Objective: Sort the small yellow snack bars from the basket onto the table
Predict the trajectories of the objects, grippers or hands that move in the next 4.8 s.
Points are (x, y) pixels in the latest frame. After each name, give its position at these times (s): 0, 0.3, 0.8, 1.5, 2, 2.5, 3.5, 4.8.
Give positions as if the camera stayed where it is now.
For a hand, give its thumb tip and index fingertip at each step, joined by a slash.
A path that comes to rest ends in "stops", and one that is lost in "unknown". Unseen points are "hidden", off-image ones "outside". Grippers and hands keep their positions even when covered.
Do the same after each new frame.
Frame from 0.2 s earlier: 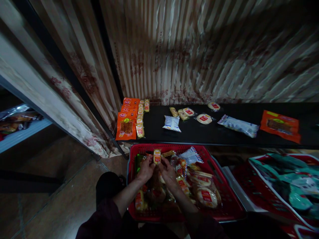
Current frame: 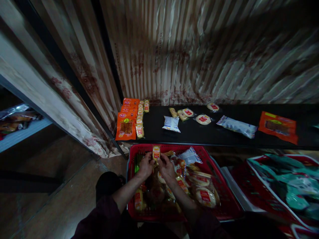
small yellow snack bar: (156, 153) (155, 143) (154, 134) (153, 126) (152, 119) (150, 115) (148, 110) (147, 109)
left hand: (155, 162)/(155, 154) (153, 152)/(153, 147) (151, 143)/(152, 138) (152, 131)/(153, 128) (151, 123)/(152, 121) (150, 117)/(151, 117) (151, 113)/(153, 111) (154, 111)/(155, 109)
right hand: (158, 158)/(158, 154) (157, 149)/(157, 145) (156, 140)/(157, 135) (155, 131)/(155, 128) (153, 124)/(154, 122) (151, 120)/(152, 118) (149, 116)/(149, 114) (147, 115)/(146, 113)

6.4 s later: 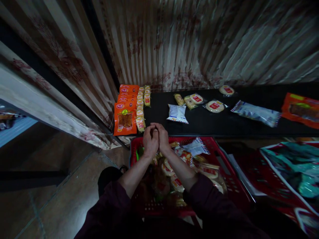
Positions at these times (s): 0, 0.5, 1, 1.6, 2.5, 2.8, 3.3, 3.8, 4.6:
right hand: (156, 132)/(151, 126) (172, 171)/(171, 162) (158, 170)/(160, 162) (172, 158)/(170, 150) unknown

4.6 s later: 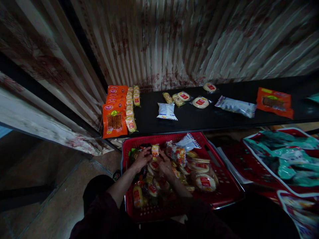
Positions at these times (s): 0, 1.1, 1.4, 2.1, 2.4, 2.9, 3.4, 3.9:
small yellow snack bar: (155, 151) (154, 153) (151, 153) (151, 151) (151, 157) (150, 157) (152, 157) (153, 150)

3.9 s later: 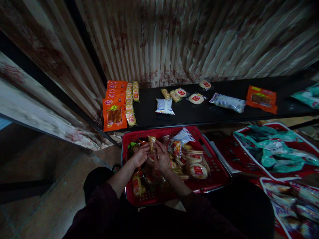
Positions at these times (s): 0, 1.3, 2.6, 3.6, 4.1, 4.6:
small yellow snack bar: (152, 143) (151, 141) (146, 132) (146, 124) (145, 118) (144, 113)
left hand: (151, 148)/(151, 145) (151, 150)/(152, 140) (146, 141)/(146, 133) (143, 131)/(145, 123) (142, 126)/(144, 118) (143, 122)/(144, 114)

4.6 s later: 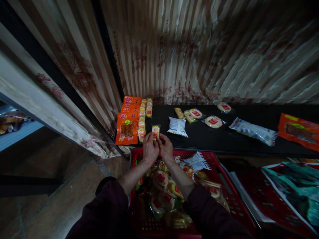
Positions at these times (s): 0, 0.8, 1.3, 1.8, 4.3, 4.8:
small yellow snack bar: (156, 132) (155, 126) (153, 122) (152, 119) hidden (149, 114)
left hand: (154, 141)/(155, 133) (156, 132)/(158, 129) (156, 128)/(156, 126) (156, 124)/(157, 122) unknown
right hand: (158, 139)/(157, 134) (157, 133)/(156, 129) (156, 130)/(155, 126) (155, 126)/(153, 123) unknown

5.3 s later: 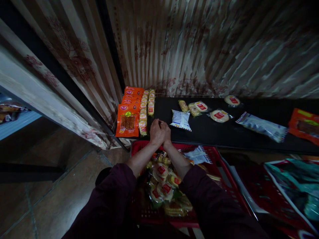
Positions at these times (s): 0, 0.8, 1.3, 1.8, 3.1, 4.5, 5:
small yellow snack bar: hidden hidden hidden (148, 162) (152, 163) (159, 161) (157, 161)
left hand: (162, 124)/(162, 119) (148, 161)/(148, 157) (149, 162)/(147, 159) (149, 162)/(148, 161) (152, 164)/(149, 159) (158, 165)/(156, 165) (157, 165)/(153, 165)
right hand: (160, 127)/(155, 123) (148, 162)/(144, 160) (150, 165)/(146, 161) (152, 164)/(150, 158) (155, 164)/(153, 158) (162, 163)/(160, 167) (161, 163)/(159, 162)

